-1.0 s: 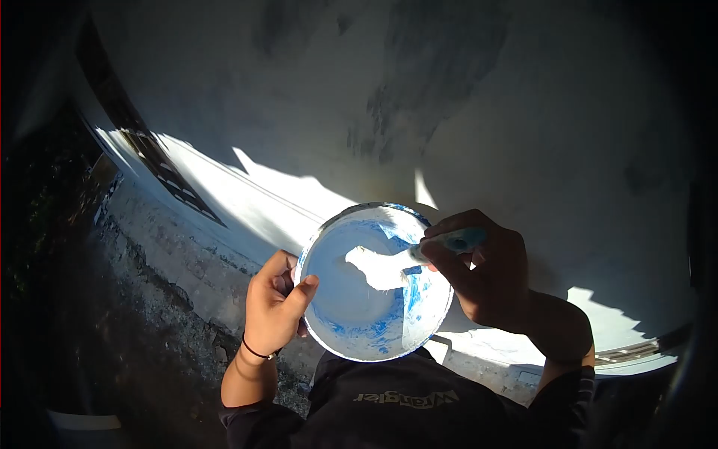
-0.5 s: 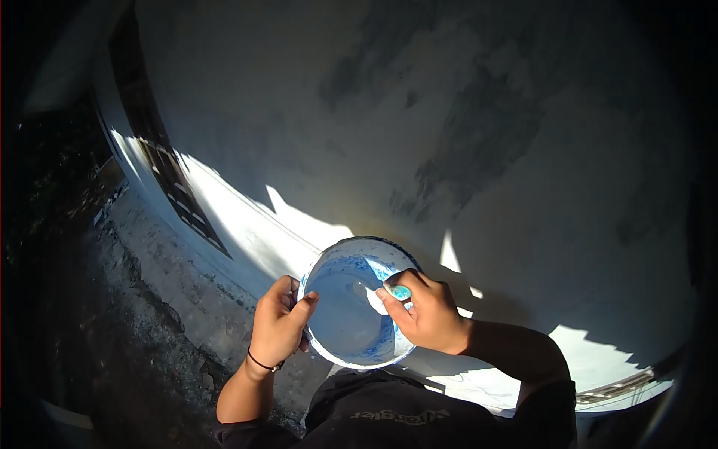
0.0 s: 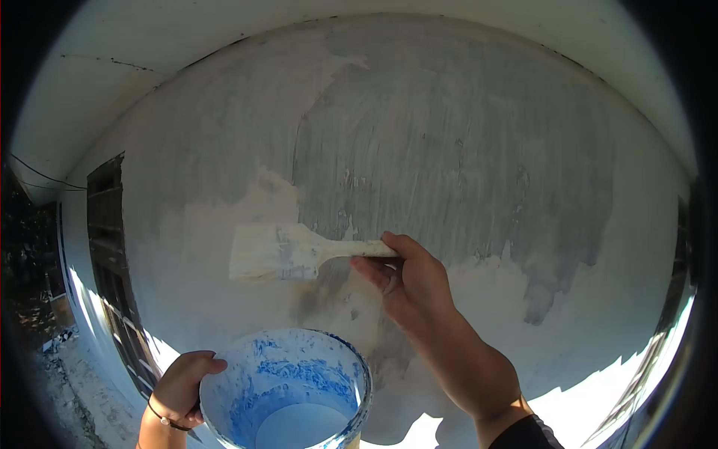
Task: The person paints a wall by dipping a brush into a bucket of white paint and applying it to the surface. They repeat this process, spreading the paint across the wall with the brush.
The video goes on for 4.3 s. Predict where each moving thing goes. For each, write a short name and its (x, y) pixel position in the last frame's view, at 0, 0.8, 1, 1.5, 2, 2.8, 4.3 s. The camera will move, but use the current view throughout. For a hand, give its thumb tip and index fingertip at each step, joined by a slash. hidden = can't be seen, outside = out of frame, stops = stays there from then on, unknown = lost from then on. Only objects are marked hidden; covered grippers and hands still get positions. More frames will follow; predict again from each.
blue-stained white paint bucket: (287, 395) (259, 398) (263, 397) (268, 403) (293, 414) (310, 425) (327, 448)
paintbrush with teal-tipped handle: (314, 250) (357, 26) (339, 30) (297, 42) (297, 82) (277, 46) (333, 396)
left hand: (215, 359)/(232, 368) (202, 392)/(209, 398) (208, 401)/(212, 402) (210, 410)/(208, 403) (228, 417)/(235, 418) (254, 434)/(259, 432) outside
right hand: (391, 234)/(375, 242) outside (272, 38)/(271, 32) (326, 6)/(337, 11) (234, 100)/(228, 96) (267, 38)/(272, 24) (356, 415)/(357, 404)

